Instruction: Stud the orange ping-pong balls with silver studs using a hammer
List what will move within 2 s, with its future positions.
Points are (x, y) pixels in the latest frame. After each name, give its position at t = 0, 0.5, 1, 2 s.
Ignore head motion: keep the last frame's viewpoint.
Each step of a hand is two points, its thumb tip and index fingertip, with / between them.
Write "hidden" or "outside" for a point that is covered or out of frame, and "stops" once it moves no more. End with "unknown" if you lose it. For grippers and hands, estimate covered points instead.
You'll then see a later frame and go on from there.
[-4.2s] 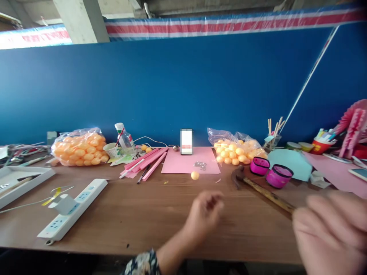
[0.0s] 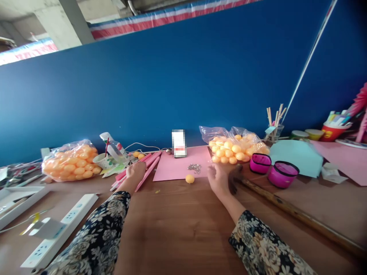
left hand: (145, 169)/(144, 170) (163, 164)/(165, 167) (206, 186)/(204, 187) (206, 186)/(206, 192)

